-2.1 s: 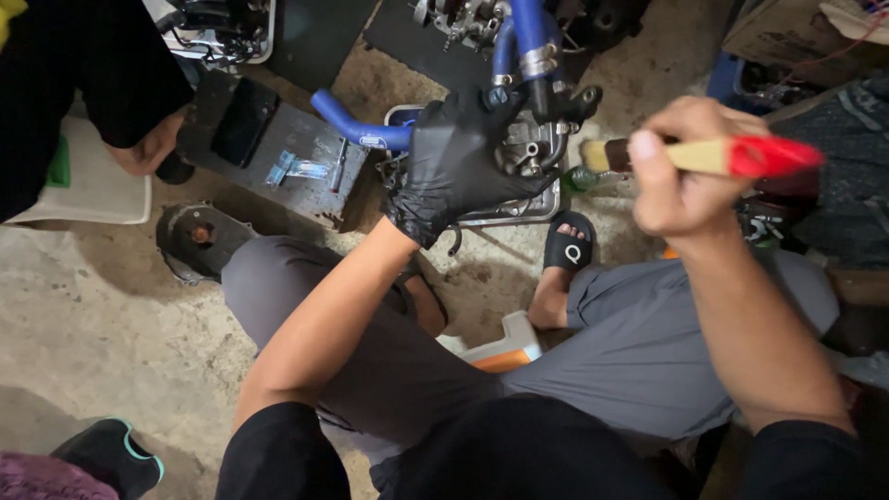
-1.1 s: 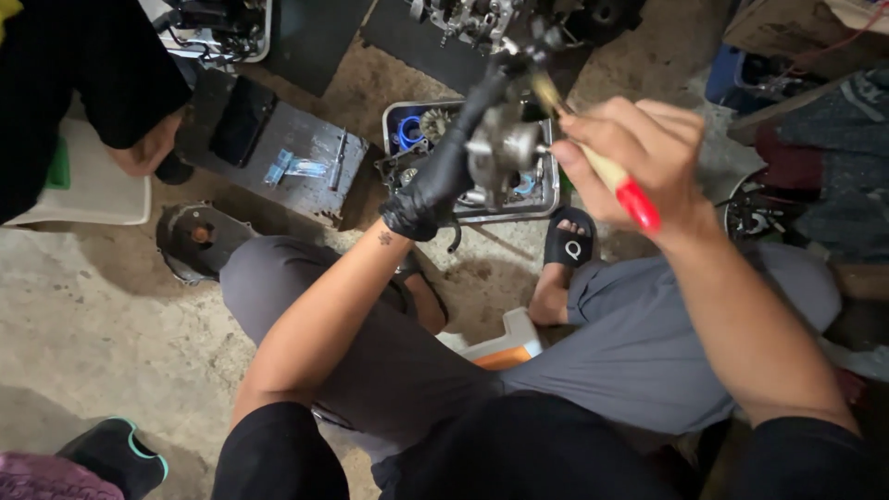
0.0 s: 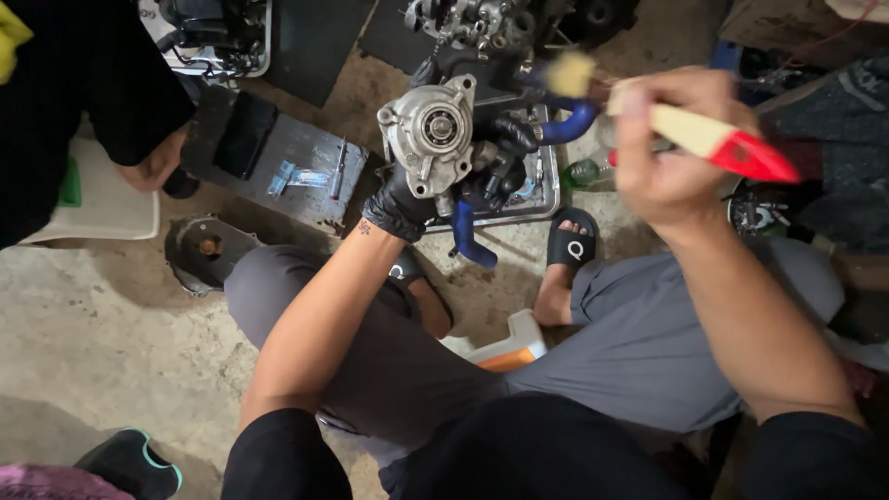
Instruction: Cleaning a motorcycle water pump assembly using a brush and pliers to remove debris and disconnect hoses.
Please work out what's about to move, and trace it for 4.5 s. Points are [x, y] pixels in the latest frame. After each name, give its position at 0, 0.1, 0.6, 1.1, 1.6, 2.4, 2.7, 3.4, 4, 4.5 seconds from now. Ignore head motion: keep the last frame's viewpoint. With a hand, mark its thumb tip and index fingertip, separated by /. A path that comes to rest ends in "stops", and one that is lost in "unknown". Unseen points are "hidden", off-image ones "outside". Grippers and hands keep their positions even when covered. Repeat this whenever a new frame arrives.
metal water pump assembly with blue hoses: [458, 136] [461, 137] [470, 147] [477, 145] [460, 133] [461, 136] [461, 148] [485, 157] [503, 152] [507, 150]
paintbrush with red-tipped wooden handle: [674, 122] [694, 116] [650, 146] [621, 141] [791, 9] [674, 123] [746, 102] [641, 183] [729, 159] [695, 164]
left hand: [402, 150]/[428, 118] [401, 153]/[427, 121] [406, 169]/[432, 138] [406, 177]/[432, 147] [402, 180]/[427, 152] [414, 173]/[438, 147] [422, 171]/[444, 147] [476, 123]/[497, 100] [513, 145]/[494, 173] [529, 152]/[523, 125]
right hand: [627, 98]/[645, 85] [651, 98]/[667, 89] [602, 121]/[611, 114] [578, 121]/[591, 112] outside/[786, 41] [648, 87]/[658, 94] [727, 102]/[734, 64] [614, 165]/[619, 154] [679, 132]/[678, 124] [649, 134]/[647, 136]

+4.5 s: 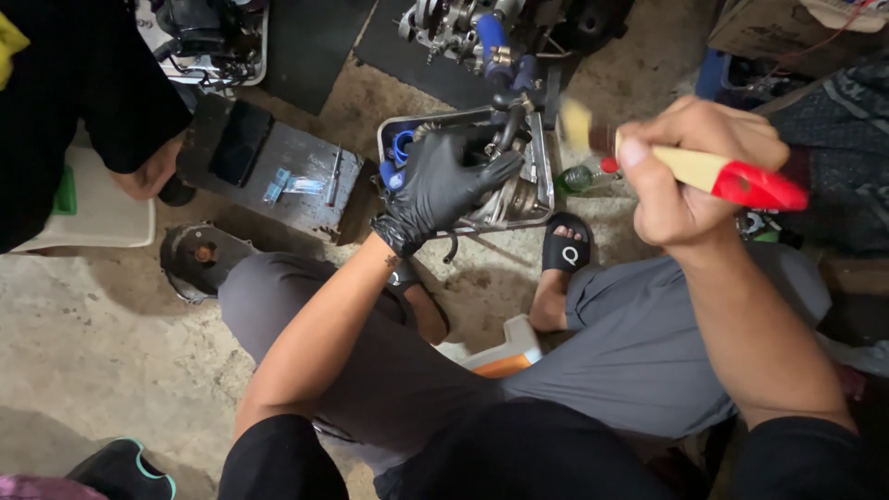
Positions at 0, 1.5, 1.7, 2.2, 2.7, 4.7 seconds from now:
paintbrush with red-tipped wooden handle: [683, 164] [646, 114] [650, 107] [651, 101] [643, 109] [648, 103]
left hand: [522, 155]/[516, 128] [519, 158]/[516, 128] [526, 163]/[518, 129] [527, 163]/[513, 152] [520, 160]/[513, 140] [457, 129]/[507, 147]
right hand: [638, 135]/[637, 137] [576, 103]/[574, 88] [574, 106]/[577, 92] [571, 103]/[574, 88] [566, 111]/[570, 90] [569, 111]/[576, 99]

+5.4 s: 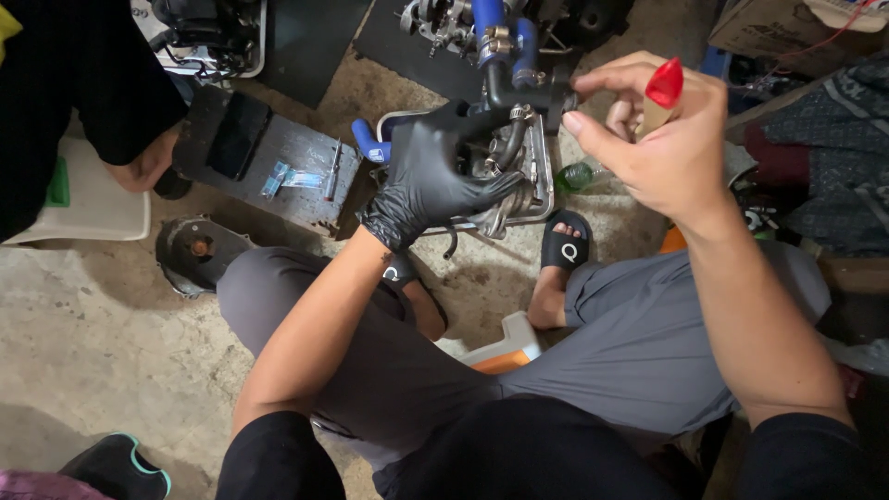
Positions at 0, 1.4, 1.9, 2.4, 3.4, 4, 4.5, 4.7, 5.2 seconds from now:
metal water pump assembly with blue hoses: [496, 144] [499, 144] [500, 146] [497, 145] [488, 156] [458, 150] [430, 143] [441, 147] [446, 147]
paintbrush with red-tipped wooden handle: [653, 117] [656, 105] [655, 104] [686, 88] [744, 63] [749, 99] [674, 107] [718, 97] [698, 113]
left hand: [527, 177]/[518, 130] [483, 152]/[513, 168] [448, 122]/[513, 169] [519, 163]/[488, 135] [497, 141]/[492, 155] [462, 132]/[493, 135] [411, 156]/[446, 157] [407, 166]/[444, 167] [404, 173]/[445, 175]
right hand: [569, 109]/[580, 95] [576, 108]/[581, 89] [577, 110]/[583, 96] [658, 84]/[622, 80] [761, 19]/[715, 37] [771, 67]/[714, 94] [689, 82]/[652, 79] [725, 76]/[670, 91] [680, 84]/[658, 75]

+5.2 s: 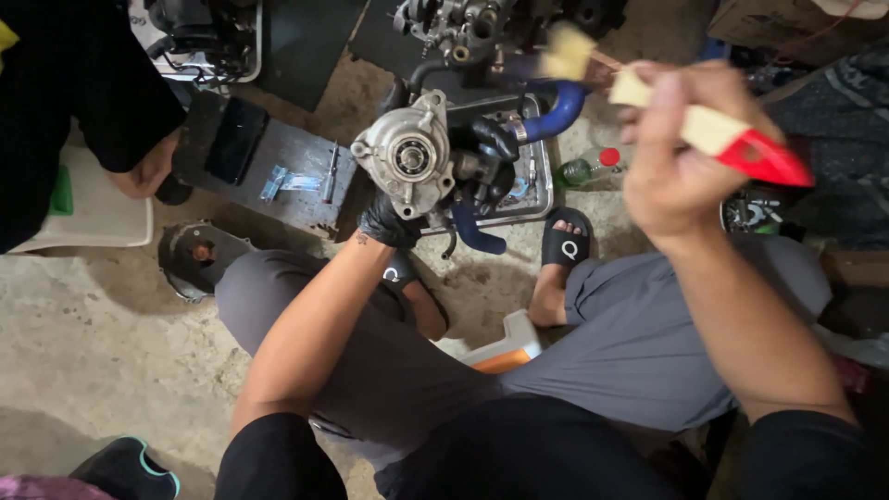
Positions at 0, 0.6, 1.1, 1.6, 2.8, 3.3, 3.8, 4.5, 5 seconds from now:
metal water pump assembly with blue hoses: [438, 149] [447, 145] [442, 145] [452, 130] [490, 90] [494, 95] [494, 93] [495, 92] [480, 83]
paintbrush with red-tipped wooden handle: [678, 114] [722, 73] [613, 98] [638, 90] [686, 73] [707, 77] [702, 77] [690, 77] [707, 41]
left hand: [395, 175]/[438, 177] [393, 168]/[443, 172] [385, 161]/[443, 167] [385, 89]/[481, 105] [442, 102]/[459, 69] [439, 129]/[477, 70] [457, 141]/[436, 89] [470, 136]/[455, 84] [471, 121]/[456, 82]
right hand: [658, 85]/[638, 76] [799, 22]/[735, 47] [562, 93]/[581, 100] [567, 72]/[589, 68] [618, 34]/[649, 35] [633, 32]/[666, 39] [625, 37]/[658, 37] [620, 36]/[649, 43] [660, 18]/[653, 15]

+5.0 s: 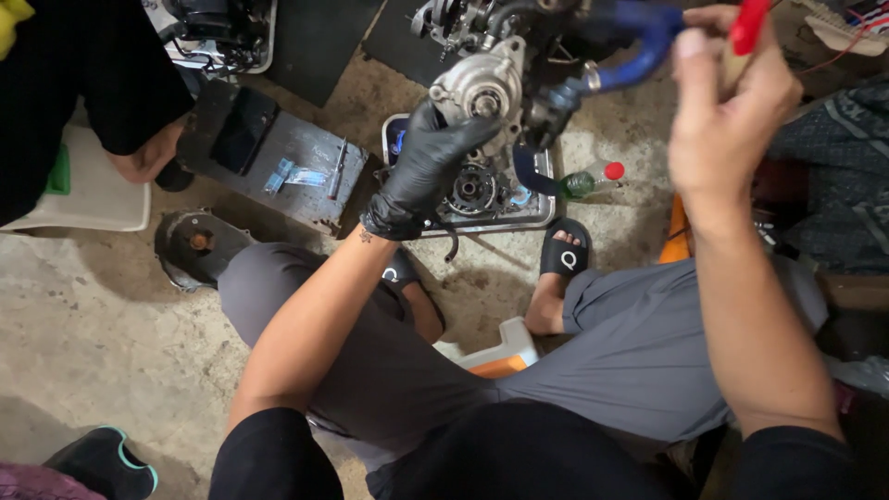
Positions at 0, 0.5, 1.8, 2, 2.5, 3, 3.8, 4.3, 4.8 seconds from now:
metal water pump assembly with blue hoses: [508, 86] [464, 63] [391, 91] [384, 88] [426, 96] [479, 110] [489, 112] [498, 117] [484, 121]
paintbrush with red-tipped wooden handle: [736, 58] [649, 97] [660, 159] [633, 206] [523, 148] [541, 151] [547, 150] [560, 139] [574, 102]
left hand: [496, 122]/[482, 84] [440, 78]/[447, 63] [361, 86]/[358, 54] [359, 84]/[354, 49] [395, 88]/[414, 66] [486, 124]/[472, 98] [454, 128]/[461, 124] [454, 96]/[489, 92] [481, 126]/[493, 121]
right hand: [693, 33]/[685, 31] [638, 108]/[621, 84] [648, 153]/[635, 160] [629, 192]/[614, 198] [500, 131]/[490, 138] [519, 125]/[535, 149] [525, 126]/[542, 153] [532, 132]/[542, 133] [534, 121]/[559, 117]

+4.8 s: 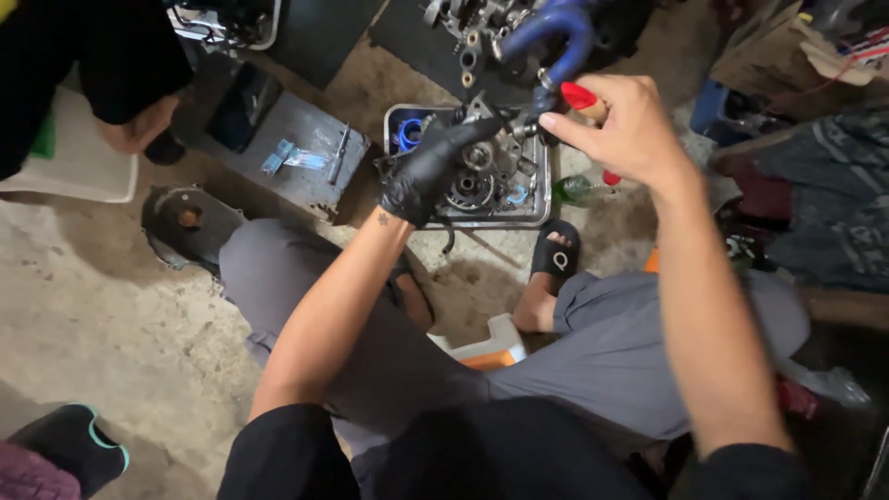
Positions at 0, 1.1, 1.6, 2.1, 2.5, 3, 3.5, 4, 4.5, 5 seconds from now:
metal water pump assembly with blue hoses: [500, 118] [485, 98] [494, 116] [498, 117] [503, 124] [508, 128] [508, 126] [519, 142] [518, 143] [525, 150]
paintbrush with red-tipped wooden handle: [590, 107] [615, 118] [688, 80] [718, 76] [727, 63] [731, 65] [719, 74] [717, 88] [723, 83] [742, 74]
left hand: [498, 123]/[508, 119] [493, 120]/[478, 94] [497, 143]/[488, 116] [498, 140]/[491, 111] [497, 143]/[493, 113] [502, 149]/[498, 121] [499, 149]/[497, 120] [503, 161]/[502, 134] [503, 159]/[496, 133] [509, 168]/[513, 144]
right hand: [549, 122]/[574, 121] [613, 109]/[594, 101] [691, 78]/[675, 65] [728, 56]/[710, 64] [725, 47]/[712, 47] [729, 44]/[723, 53] [724, 57]/[709, 59] [729, 50]/[692, 82] [732, 48]/[693, 77] [742, 36]/[712, 65]

